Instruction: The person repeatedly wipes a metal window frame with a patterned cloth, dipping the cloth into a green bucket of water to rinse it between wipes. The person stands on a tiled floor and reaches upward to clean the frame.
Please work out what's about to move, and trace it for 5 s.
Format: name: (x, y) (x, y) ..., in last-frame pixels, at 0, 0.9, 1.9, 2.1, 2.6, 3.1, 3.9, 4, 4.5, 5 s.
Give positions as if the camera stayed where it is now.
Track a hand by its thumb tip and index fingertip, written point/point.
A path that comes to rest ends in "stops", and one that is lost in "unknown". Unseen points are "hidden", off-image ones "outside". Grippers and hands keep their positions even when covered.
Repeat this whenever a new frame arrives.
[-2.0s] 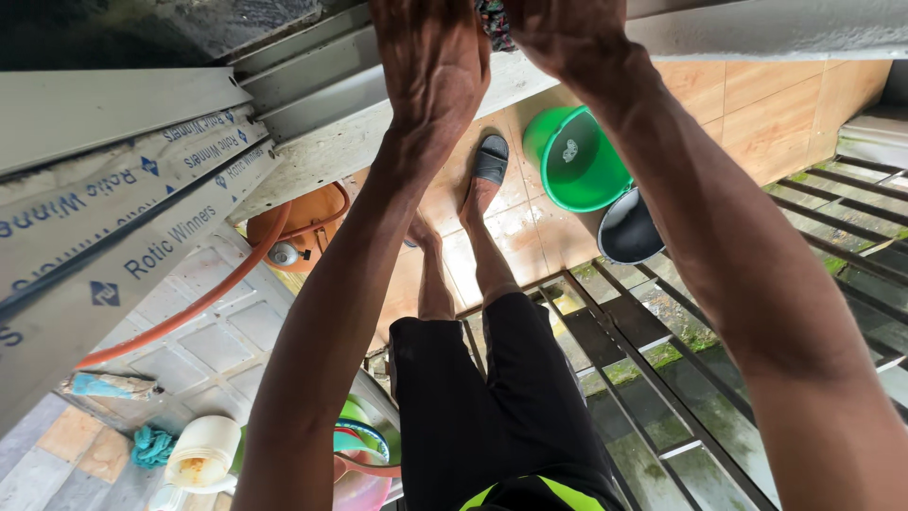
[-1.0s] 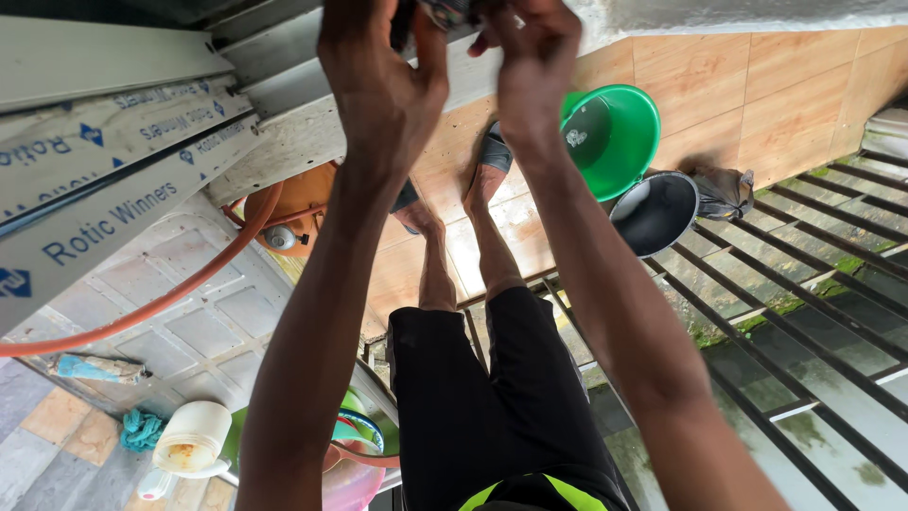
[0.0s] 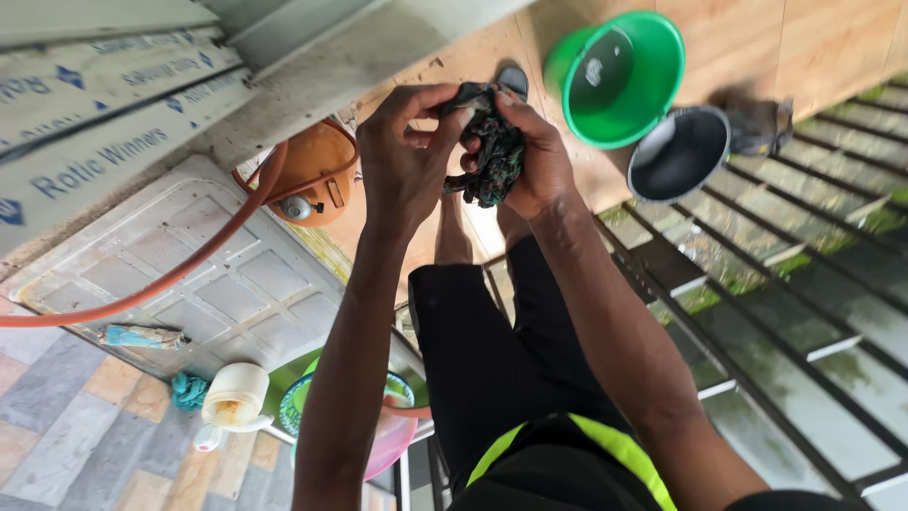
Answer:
dark patterned cloth: (491, 145) (628, 194) (610, 104) (608, 94) (595, 85) (609, 104) (621, 117) (622, 119) (630, 128) (622, 145)
left hand: (462, 113)/(453, 90) (610, 148)/(602, 151) (627, 116)/(622, 104) (622, 114)/(619, 99) (616, 113)/(613, 101) (615, 115)/(607, 104) (640, 137)/(635, 136) (641, 137)/(635, 136) (631, 145)/(630, 136) (619, 158)/(614, 135)
right hand: (505, 101)/(481, 97) (657, 172)/(637, 166) (590, 104)/(593, 102) (597, 100)/(600, 97) (596, 89)/(618, 82) (617, 99)/(610, 106) (640, 91)/(628, 106) (641, 94)/(629, 108) (644, 108)/(636, 117) (641, 139)/(635, 138)

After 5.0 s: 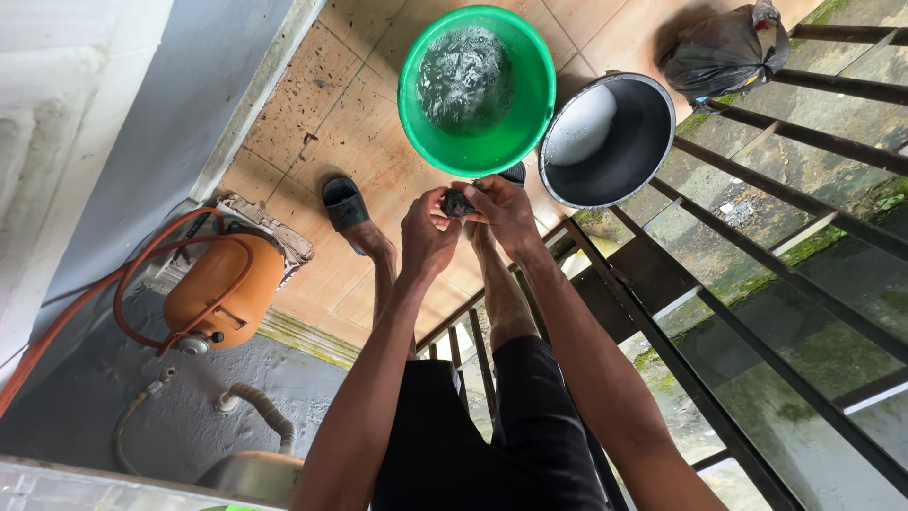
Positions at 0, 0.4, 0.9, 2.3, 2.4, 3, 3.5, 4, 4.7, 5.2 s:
dark patterned cloth: (457, 203) (483, 204) (430, 208) outside outside outside outside outside outside outside
left hand: (462, 219)/(445, 192) (448, 224)/(443, 216) (391, 224)/(379, 227) outside outside outside outside outside outside outside
right hand: (473, 190)/(470, 188) (547, 170)/(542, 175) (477, 207)/(480, 201) unknown

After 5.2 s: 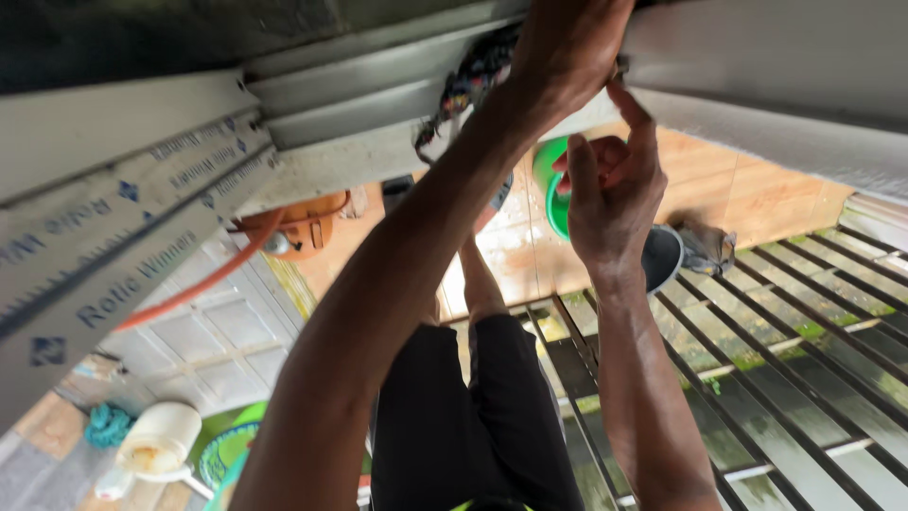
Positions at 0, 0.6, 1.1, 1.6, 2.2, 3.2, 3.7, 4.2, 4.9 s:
dark patterned cloth: (475, 74) (478, 85) (456, 86) (499, 125) (473, 235) (578, 226) (573, 207) (569, 191) (562, 203)
left hand: (600, 30)/outside (618, 8)/(602, 8) (588, 4)/(569, 27) (473, 136)/(486, 87) (427, 259)/(439, 222) (571, 219)/(568, 208) unknown
right hand: (579, 140)/(605, 92) (531, 159)/(544, 138) (559, 171)/(567, 150) (536, 158)/(518, 136) (535, 223)/(510, 198) (600, 225)/(592, 221) unknown

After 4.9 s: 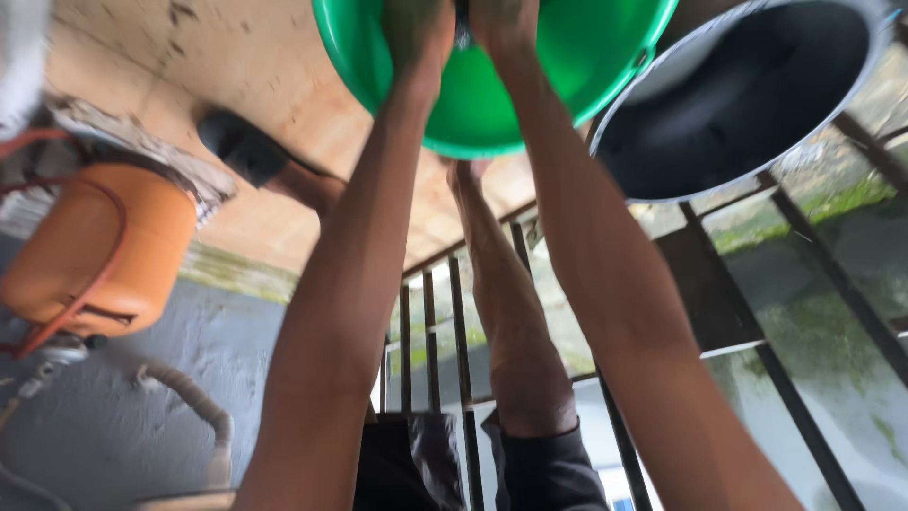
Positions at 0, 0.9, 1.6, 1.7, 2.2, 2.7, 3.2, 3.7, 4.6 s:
dark patterned cloth: (463, 26) hidden (472, 94) (465, 84) (415, 116) (355, 154) (279, 203) outside hidden
left hand: outside (443, 1)/(449, 10) (453, 76)/(441, 44) (443, 95)/(421, 55) (421, 220)/(412, 197) (376, 275)/(366, 254) (240, 306)/(165, 231) outside outside
right hand: outside/(466, 1) (455, 41)/(463, 32) (465, 44)/(451, 30) (462, 56)/(453, 20) outside/(484, 53) (537, 3)/(507, 62) (278, 237)/(267, 158) outside unknown

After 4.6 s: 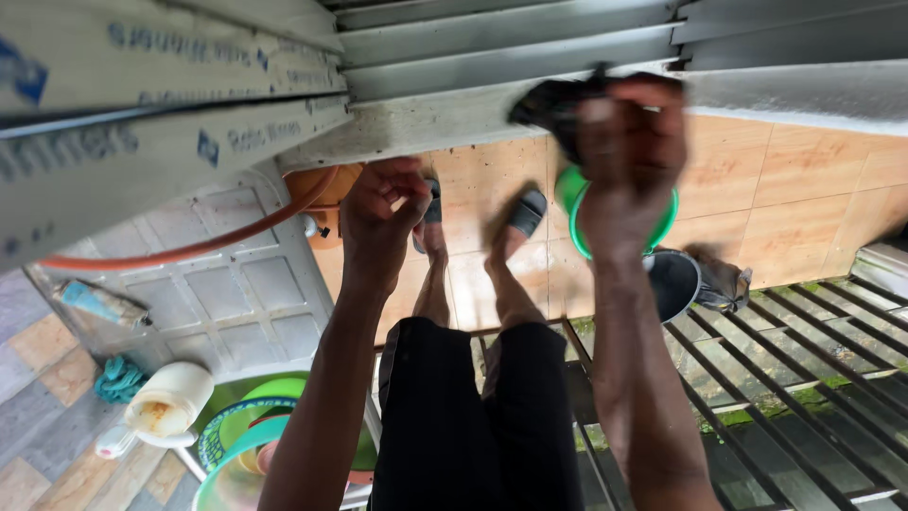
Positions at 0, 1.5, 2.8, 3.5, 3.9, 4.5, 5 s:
dark patterned cloth: (567, 111) (458, 18) (423, 12) (417, 14) outside (565, 40) (612, 81)
left hand: (427, 199)/(417, 172) (423, 159)/(423, 143) (396, 94)/(390, 82) (399, 100)/(394, 90) (393, 104)/(395, 96) (407, 100)/(404, 88) (578, 118)/(553, 48)
right hand: (595, 113)/(605, 105) (374, 40)/outside (443, 30)/(423, 13) (416, 34)/(409, 20) (555, 6)/outside unknown

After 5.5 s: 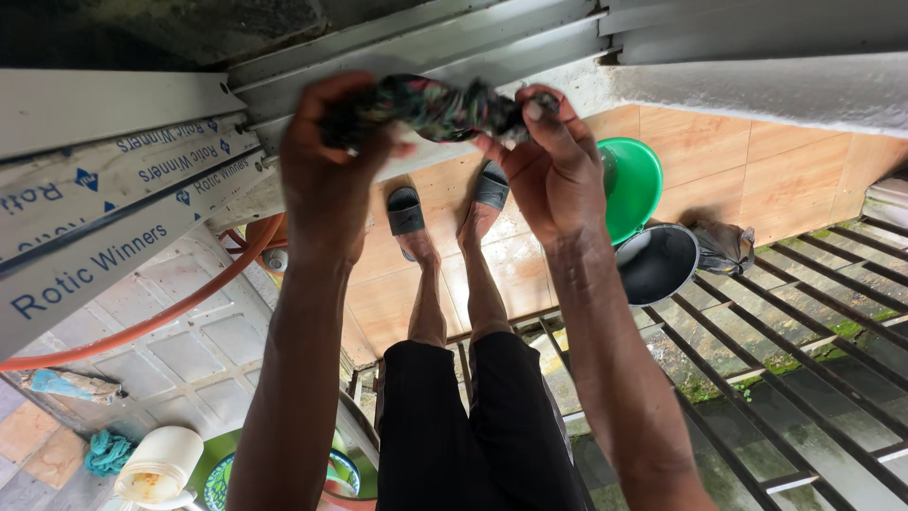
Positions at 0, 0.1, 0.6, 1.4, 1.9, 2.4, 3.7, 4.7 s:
dark patterned cloth: (430, 109) (416, 109) (486, 63) (521, 16) (477, 53) (495, 58) (510, 46) hidden
left hand: (404, 135)/(373, 83) (384, 111)/(337, 56) outside outside outside (592, 29)/outside (635, 51)/(626, 36) outside/(504, 1)
right hand: (535, 112)/(526, 99) (533, 121)/(523, 109) (537, 115)/(525, 102) (503, 83)/(494, 80) (529, 85)/(520, 80) (558, 88)/(554, 78) (545, 90)/(577, 66) (459, 91)/(465, 88)

